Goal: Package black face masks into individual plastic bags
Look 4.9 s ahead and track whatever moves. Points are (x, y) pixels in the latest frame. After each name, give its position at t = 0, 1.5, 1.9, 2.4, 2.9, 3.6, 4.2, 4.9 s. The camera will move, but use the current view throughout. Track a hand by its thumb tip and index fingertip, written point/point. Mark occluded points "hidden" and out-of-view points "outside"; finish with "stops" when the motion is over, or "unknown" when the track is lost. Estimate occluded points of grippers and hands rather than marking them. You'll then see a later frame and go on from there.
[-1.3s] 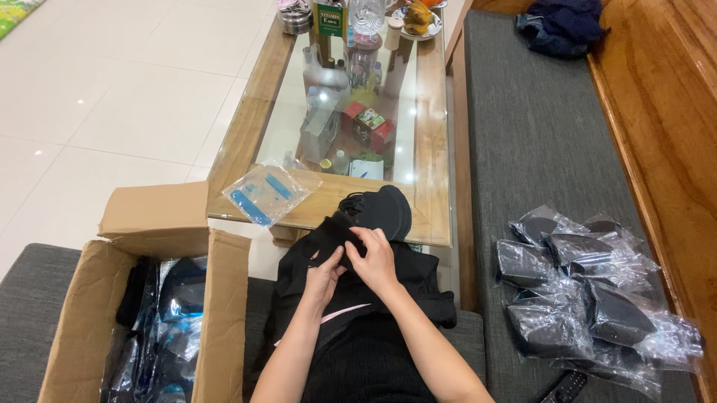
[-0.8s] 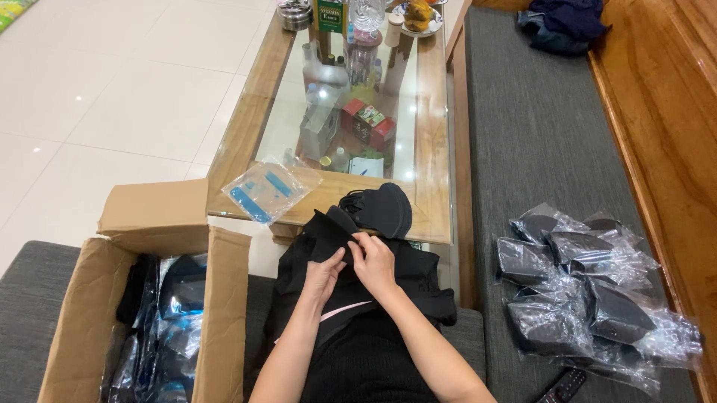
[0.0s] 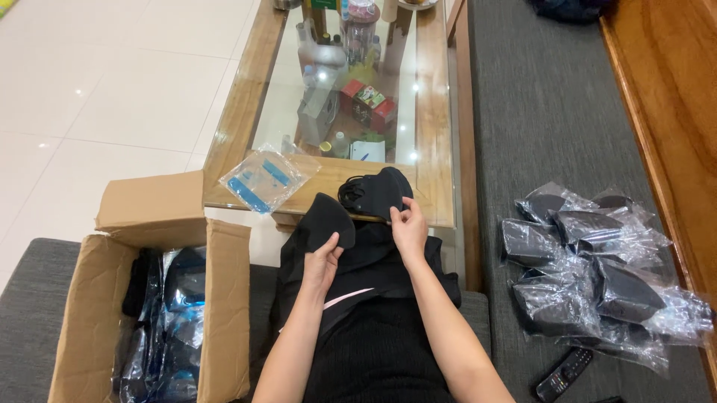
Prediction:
black face mask: hidden hidden hidden hidden hidden (342, 207) (372, 188) (383, 191)
left hand: (337, 235)/(328, 228) (342, 234)/(335, 221) (346, 234)/(338, 222) (352, 238)/(347, 230) (356, 240)/(350, 234) (348, 236)/(338, 224) (339, 236)/(331, 229) (343, 236)/(331, 224)
right hand: (392, 209)/(400, 201) (392, 208)/(397, 194) (350, 229)/(356, 205) (350, 217)/(354, 195) (347, 214)/(348, 212) (350, 229)/(351, 223) (387, 205)/(387, 204) (393, 208)/(400, 196)

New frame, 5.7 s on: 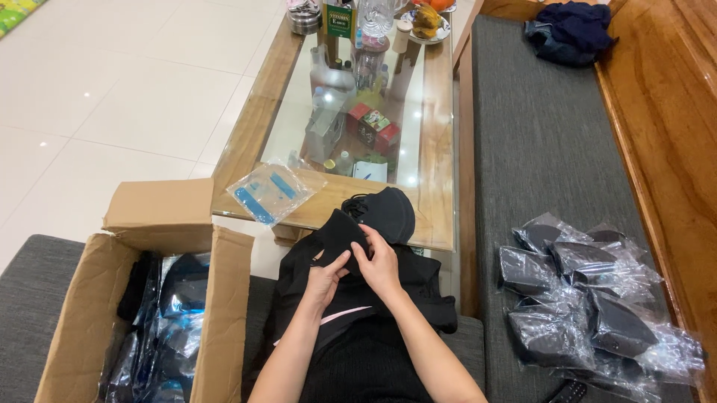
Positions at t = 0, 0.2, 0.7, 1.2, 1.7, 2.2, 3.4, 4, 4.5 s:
black face mask: hidden hidden hidden hidden hidden (348, 227) (384, 211) (385, 210) (392, 210)
right hand: (354, 245)/(360, 226) (357, 245)/(361, 227) (358, 234)/(361, 216) (357, 235)/(356, 217) (353, 246)/(354, 237) (358, 243)/(357, 239) (392, 226)/(396, 213) (390, 227)/(395, 214) (369, 234)/(374, 219)

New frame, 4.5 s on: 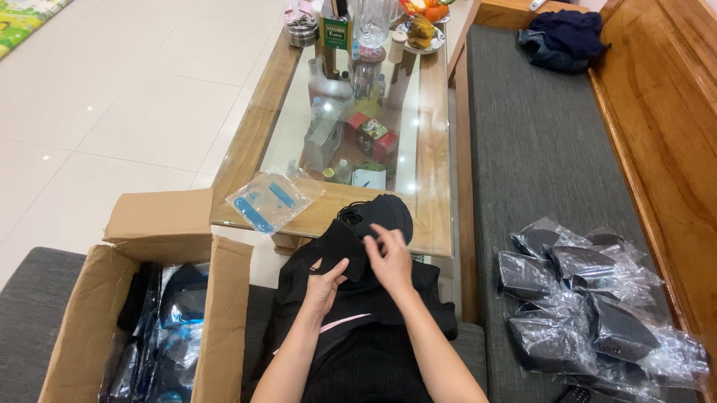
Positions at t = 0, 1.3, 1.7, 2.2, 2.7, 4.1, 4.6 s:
bunch of black face masks: (341, 247) (332, 246) (332, 250) (331, 247) (334, 248) (328, 248) (362, 219)
black face mask: hidden (344, 234) (357, 223) (381, 218) (384, 219) (391, 214) (391, 214)
right hand: (366, 241)/(371, 226) (354, 255)/(354, 249) (373, 236)/(374, 230) (392, 233)/(399, 226) (391, 236)/(401, 222) (349, 252)/(349, 247) (379, 229)/(381, 223)

